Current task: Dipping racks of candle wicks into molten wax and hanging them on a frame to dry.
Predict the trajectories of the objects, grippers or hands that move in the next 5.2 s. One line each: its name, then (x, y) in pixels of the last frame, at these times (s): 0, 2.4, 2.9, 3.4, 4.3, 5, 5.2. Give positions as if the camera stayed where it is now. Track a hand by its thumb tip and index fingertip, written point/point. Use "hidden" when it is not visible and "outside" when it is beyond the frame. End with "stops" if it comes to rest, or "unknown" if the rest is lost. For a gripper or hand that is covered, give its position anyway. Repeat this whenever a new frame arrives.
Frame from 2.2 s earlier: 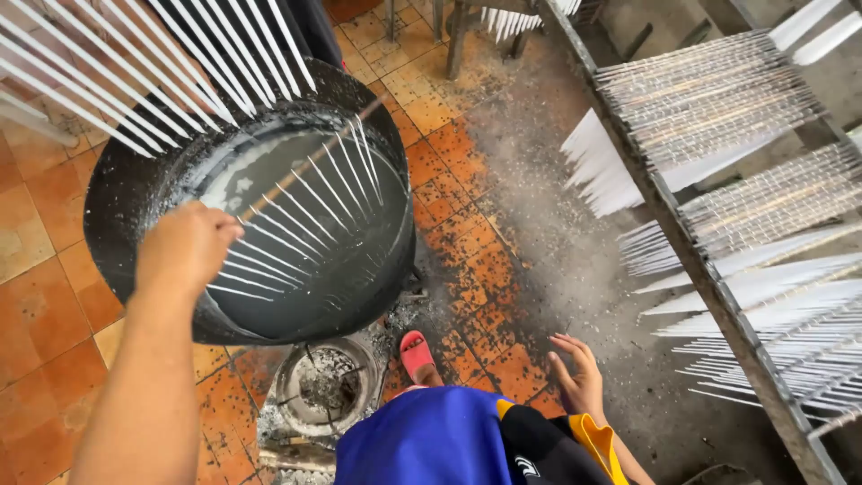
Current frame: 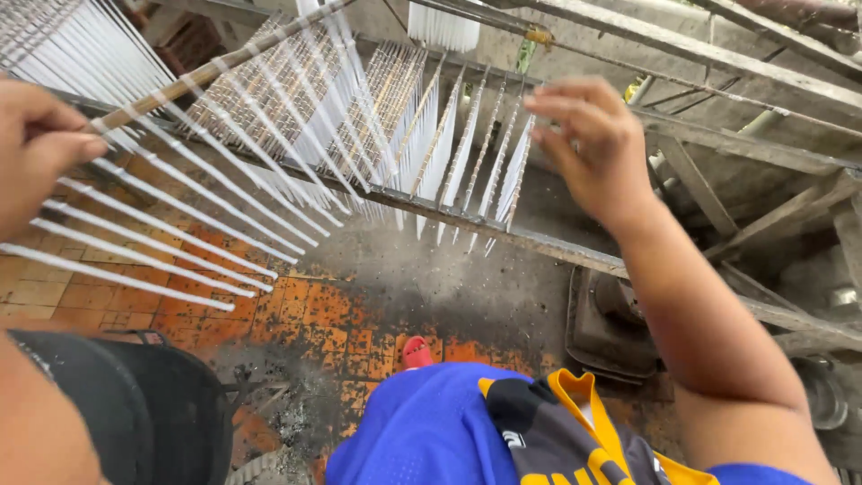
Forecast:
wooden rod with white candle wicks: (209, 73) hidden hidden outside (628, 164) (548, 170) (536, 170)
left hand: (103, 139)/(84, 140) (749, 70)/(776, 9) (643, 162)/(650, 146) outside (550, 198)/(548, 196) (527, 252)/(525, 250) (524, 251)/(521, 249)

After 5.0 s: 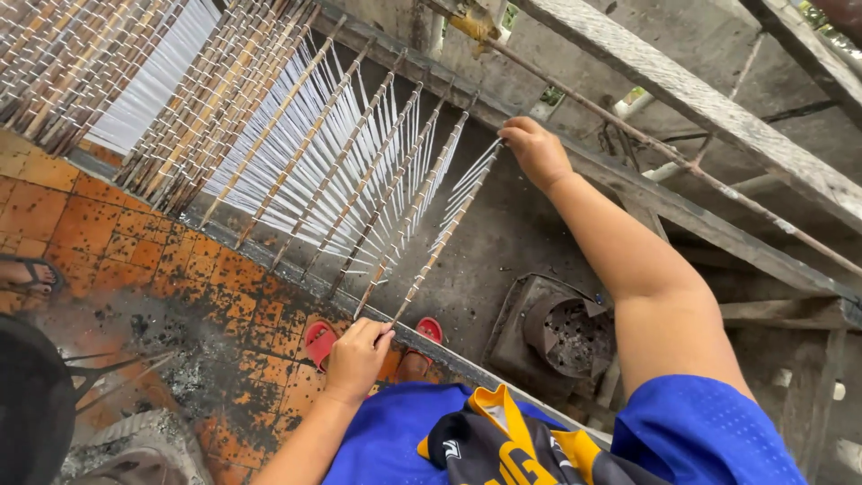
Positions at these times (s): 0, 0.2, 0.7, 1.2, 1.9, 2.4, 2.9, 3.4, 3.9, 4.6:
wooden rod with white candle wicks: (451, 226) (439, 221) (433, 217) (433, 216) (435, 218) (438, 221) (438, 221) (438, 217) (442, 209) (442, 209)
left hand: (392, 334)/(388, 331) (390, 330)/(386, 328) (384, 321)/(382, 320) (383, 323)/(374, 313) (386, 327)/(381, 313) (389, 330)/(385, 312) (388, 331)/(385, 313) (392, 332)/(385, 311) (296, 340)/(283, 343) (224, 316)/(232, 312)
right hand: (504, 137)/(502, 135) (485, 130)/(483, 127) (481, 128)/(475, 123) (489, 129)/(475, 121) (488, 130)/(477, 121) (489, 130)/(478, 121) (489, 131)/(479, 123) (491, 132)/(478, 121) (512, 167)/(513, 147) (455, 239)/(464, 226)

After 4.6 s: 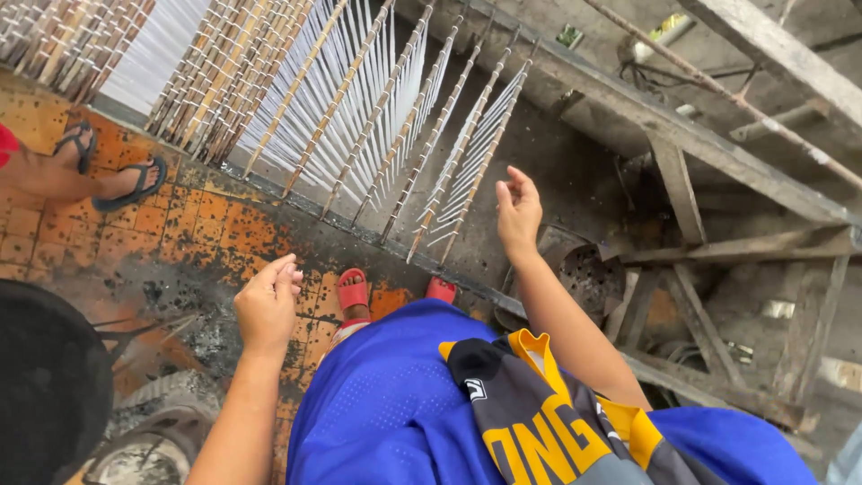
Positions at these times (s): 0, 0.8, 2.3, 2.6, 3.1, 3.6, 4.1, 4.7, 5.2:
wooden rod with thin white candle wicks: hidden hidden hidden hidden hidden hidden hidden (277, 19) outside
left hand: (288, 265)/(294, 261) (267, 240)/(270, 231) (244, 147)/(237, 143) (259, 141)/(244, 133) (250, 138)/(235, 128) (249, 138)/(231, 129) (244, 137)/(234, 129) (230, 130)/(223, 124) (33, 1)/outside
right hand: (502, 183)/(511, 168) (465, 192)/(491, 165) (500, 219)/(534, 194) (512, 239)/(549, 217) (524, 249)/(561, 229) (532, 255)/(570, 237) (537, 256)/(575, 239) (539, 252)/(573, 233) (550, 217)/(587, 191)

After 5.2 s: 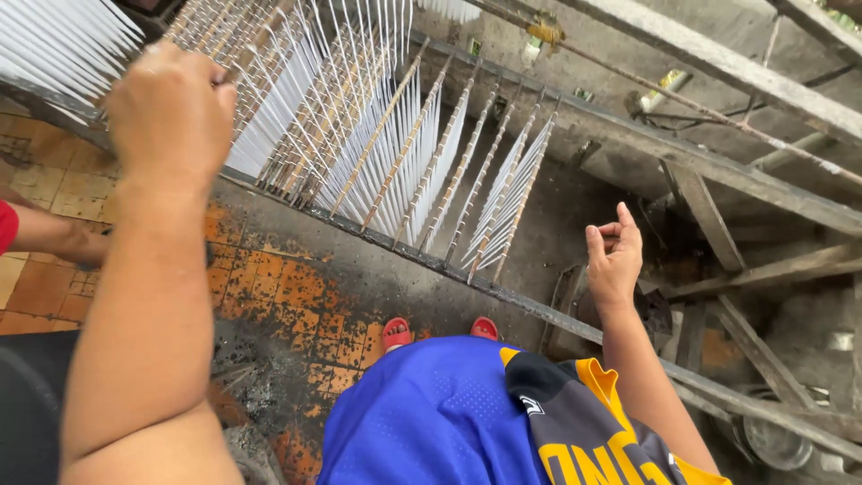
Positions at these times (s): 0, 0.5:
wooden rod with thin white candle wicks: (269, 34) outside
left hand: (233, 87)/(216, 78) (72, 10)/(20, 53)
right hand: (593, 229)/(623, 205) (665, 35)/(661, 34)

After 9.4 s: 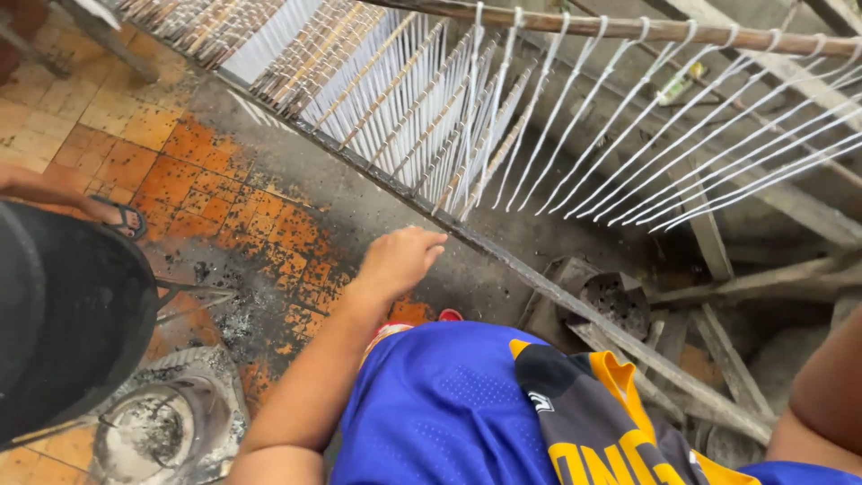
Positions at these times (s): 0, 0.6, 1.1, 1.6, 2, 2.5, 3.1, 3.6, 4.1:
wooden rod with thin white candle wicks: hidden (228, 84) outside outside outside outside outside outside outside
left hand: (440, 248)/(443, 243) (5, 187)/outside outside outside outside outside outside outside outside

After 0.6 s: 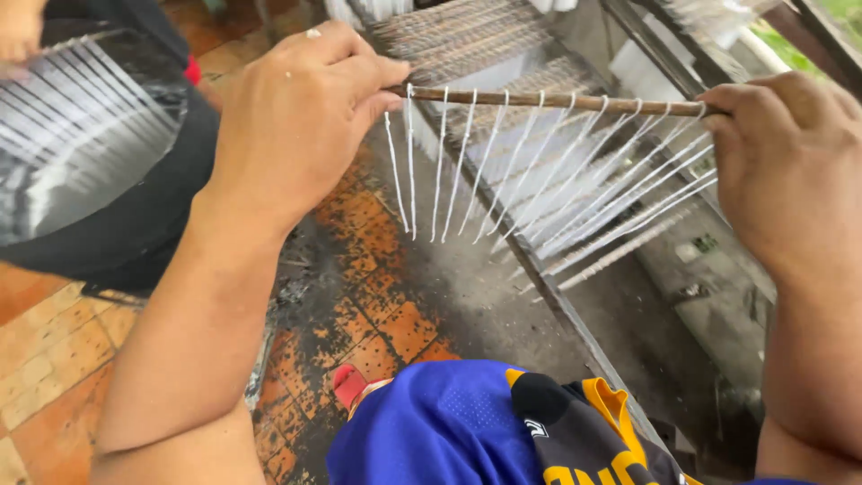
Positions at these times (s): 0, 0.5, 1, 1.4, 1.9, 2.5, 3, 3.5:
wooden rod with thin white candle wicks: (552, 101) (237, 115) (63, 84) outside outside (125, 181) (138, 190) (127, 178)
left hand: (392, 103)/(402, 73) (116, 131)/(101, 94) outside outside outside (112, 191)/(114, 192) (126, 195)/(131, 200) (113, 185)/(118, 187)
right hand: (707, 109)/(714, 94) (359, 90)/(357, 85) (164, 67)/outside (309, 64)/(301, 42) (250, 97)/(240, 82) (141, 149)/(139, 145) stops

